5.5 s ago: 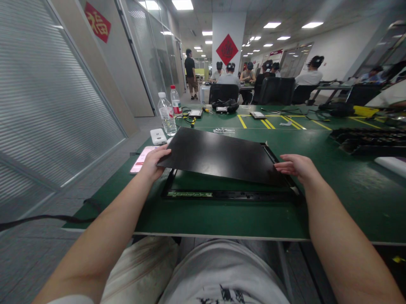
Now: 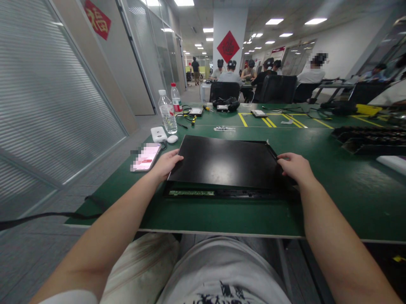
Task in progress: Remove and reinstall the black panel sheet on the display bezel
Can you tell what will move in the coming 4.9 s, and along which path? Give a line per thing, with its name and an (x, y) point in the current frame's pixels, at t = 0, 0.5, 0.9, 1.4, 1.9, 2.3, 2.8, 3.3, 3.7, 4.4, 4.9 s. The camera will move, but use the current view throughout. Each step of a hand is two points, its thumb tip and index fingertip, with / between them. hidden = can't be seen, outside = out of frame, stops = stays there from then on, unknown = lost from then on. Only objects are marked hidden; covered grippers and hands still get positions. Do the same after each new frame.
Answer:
left hand: (185, 160)/(189, 151) (185, 160)/(188, 151) (184, 159)/(186, 149) (186, 158)/(186, 150) (184, 160)/(184, 155) (189, 163)/(183, 158) (191, 167)/(183, 159) stops

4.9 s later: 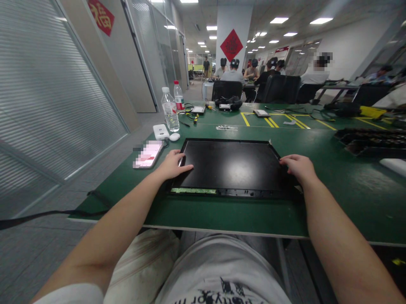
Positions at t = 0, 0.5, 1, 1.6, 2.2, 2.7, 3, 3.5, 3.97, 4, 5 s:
left hand: (193, 167)/(186, 157) (188, 184)/(193, 168) (184, 186)/(195, 168) (186, 185)/(195, 170) (181, 163)/(183, 157) stops

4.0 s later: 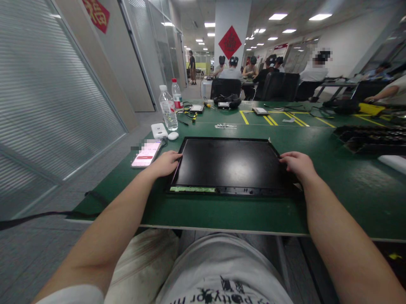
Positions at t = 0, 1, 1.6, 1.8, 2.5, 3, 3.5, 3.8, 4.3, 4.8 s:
left hand: (178, 162)/(183, 156) (177, 163)/(185, 157) (177, 162)/(177, 158) (177, 162)/(180, 159) (175, 154)/(179, 150) (180, 155)/(178, 147) (180, 153)/(179, 144) (186, 155)/(180, 146) (189, 160)/(185, 150) (187, 158)/(185, 149)

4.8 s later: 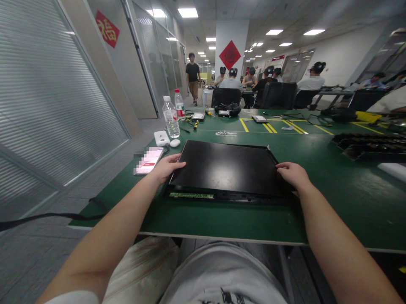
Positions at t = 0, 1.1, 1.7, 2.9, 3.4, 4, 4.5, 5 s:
black panel sheet: (228, 167) (227, 164) (228, 160) (252, 147) (311, 146) (321, 155) (311, 154) (304, 154)
left hand: (188, 166)/(186, 156) (188, 162)/(185, 151) (188, 158)/(185, 144) (170, 144)/(181, 143) (176, 148)/(178, 149) (183, 165)/(183, 161) (176, 169)/(182, 161) (177, 170)/(182, 162)
right hand: (279, 170)/(275, 169) (278, 169)/(277, 165) (278, 164)/(276, 165) (316, 151)/(302, 144) (335, 160)/(352, 158) (334, 163)/(353, 160) (321, 165)/(336, 164) (312, 169)/(322, 167)

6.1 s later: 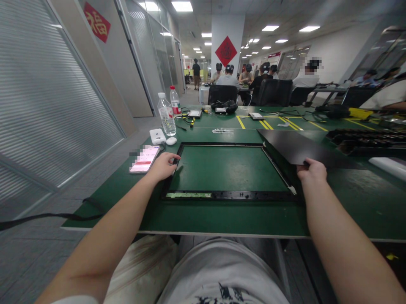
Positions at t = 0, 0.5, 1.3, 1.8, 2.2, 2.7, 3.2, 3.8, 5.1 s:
black panel sheet: (291, 145) (281, 139) (232, 150) (223, 152) (223, 154) (225, 153) (225, 154) (223, 156) (226, 161)
left hand: (175, 167)/(180, 160) (177, 162)/(180, 158) (170, 150)/(174, 142) (167, 148)/(172, 139) (175, 151)/(176, 143) (177, 152)/(176, 142) (177, 152)/(176, 143) (176, 155)/(171, 146) (182, 160)/(177, 152)

